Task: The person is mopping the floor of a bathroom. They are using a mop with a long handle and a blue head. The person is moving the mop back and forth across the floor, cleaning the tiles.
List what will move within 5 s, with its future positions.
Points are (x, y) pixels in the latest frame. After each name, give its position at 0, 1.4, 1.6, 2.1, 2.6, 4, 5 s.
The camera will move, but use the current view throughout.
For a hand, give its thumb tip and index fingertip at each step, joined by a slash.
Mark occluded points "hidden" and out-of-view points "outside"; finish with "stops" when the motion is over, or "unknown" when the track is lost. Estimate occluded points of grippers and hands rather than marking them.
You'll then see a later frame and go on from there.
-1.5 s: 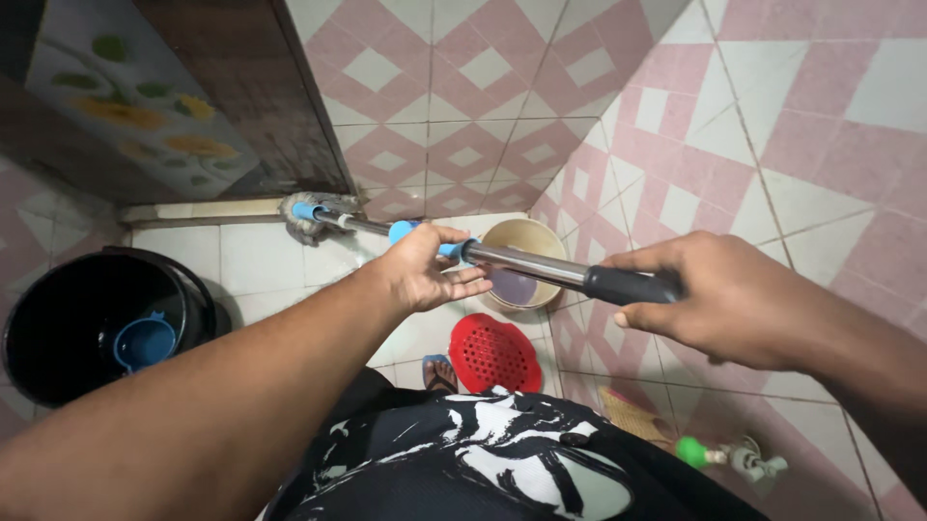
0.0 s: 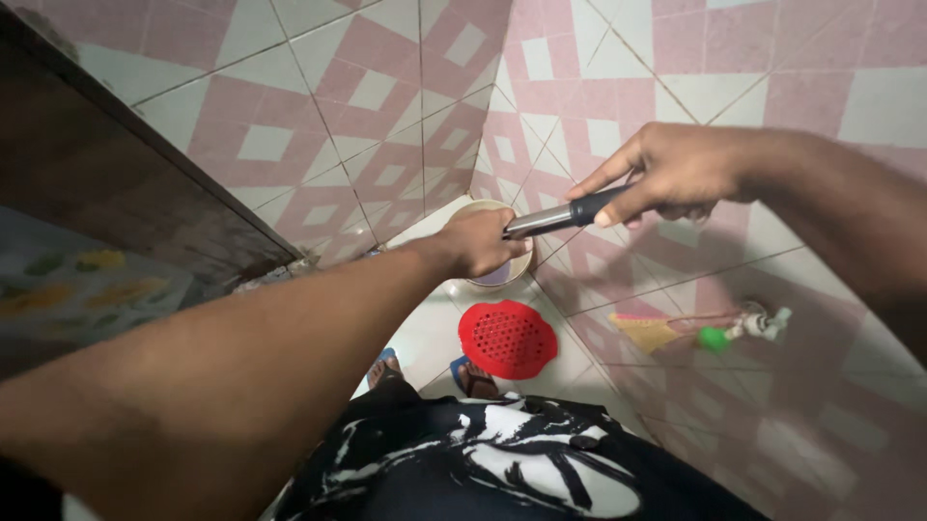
long-handled mop with blue fittings: (471, 242) (472, 268) (421, 293) (344, 311) (483, 251) (554, 214) (401, 288)
left hand: (528, 249)/(508, 242) (511, 281)/(505, 268) (461, 304)/(456, 293) (396, 324)/(390, 312) (534, 265)/(528, 256) (579, 236)/(559, 239) (484, 308)/(478, 304)
right hand: (596, 228)/(576, 204) (591, 260)/(570, 237) (531, 285)/(516, 263) (447, 304)/(433, 276) (628, 241)/(618, 215) (805, 181)/(778, 142) (571, 290)/(569, 280)

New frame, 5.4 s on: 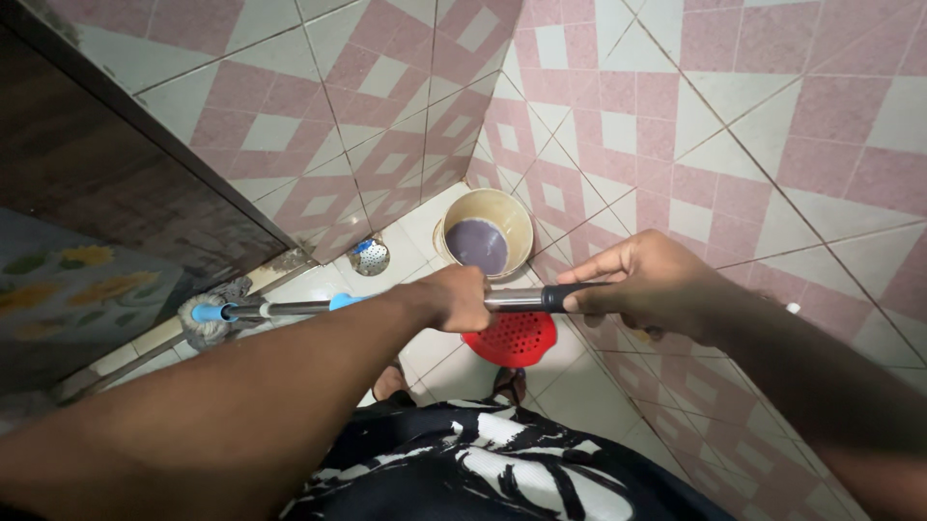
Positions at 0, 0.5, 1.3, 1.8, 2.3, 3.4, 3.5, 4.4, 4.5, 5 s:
long-handled mop with blue fittings: (355, 302) (358, 316) (243, 337) (203, 354) (214, 365) (463, 296) (482, 287) (432, 279) (431, 279) (415, 305)
left hand: (484, 321)/(480, 312) (480, 338)/(471, 330) (373, 348)/(367, 343) (335, 361)/(317, 341) (317, 351)/(259, 347) (537, 264)/(550, 277) (565, 260)/(577, 271) (489, 255)/(508, 266) (489, 259)/(506, 270) (460, 291)/(476, 293)
right hand: (566, 307)/(561, 292) (558, 323)/(552, 308) (422, 323)/(423, 308) (377, 334)/(377, 326) (363, 367)/(376, 371) (758, 306)/(720, 285) (798, 307)/(748, 287) (631, 300)/(626, 279) (636, 307)/(632, 286) (594, 339)/(585, 317)

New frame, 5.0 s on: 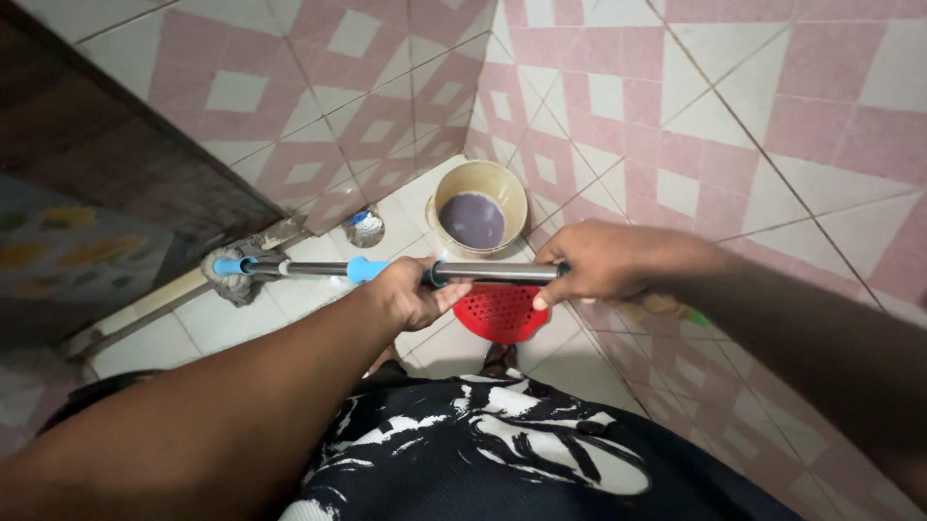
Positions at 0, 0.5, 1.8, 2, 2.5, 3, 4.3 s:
long-handled mop with blue fittings: (371, 271) (290, 282) (147, 363) (217, 382) (332, 467) outside outside
left hand: (429, 259)/(445, 262) (357, 267)/(372, 270) (216, 335)/(247, 332) (262, 352)/(300, 351) (419, 400)/(399, 390) outside outside
right hand: (538, 307)/(536, 286) (431, 298)/(469, 293) (278, 378)/(313, 343) (332, 418)/(359, 368) (503, 490)/(432, 445) outside outside

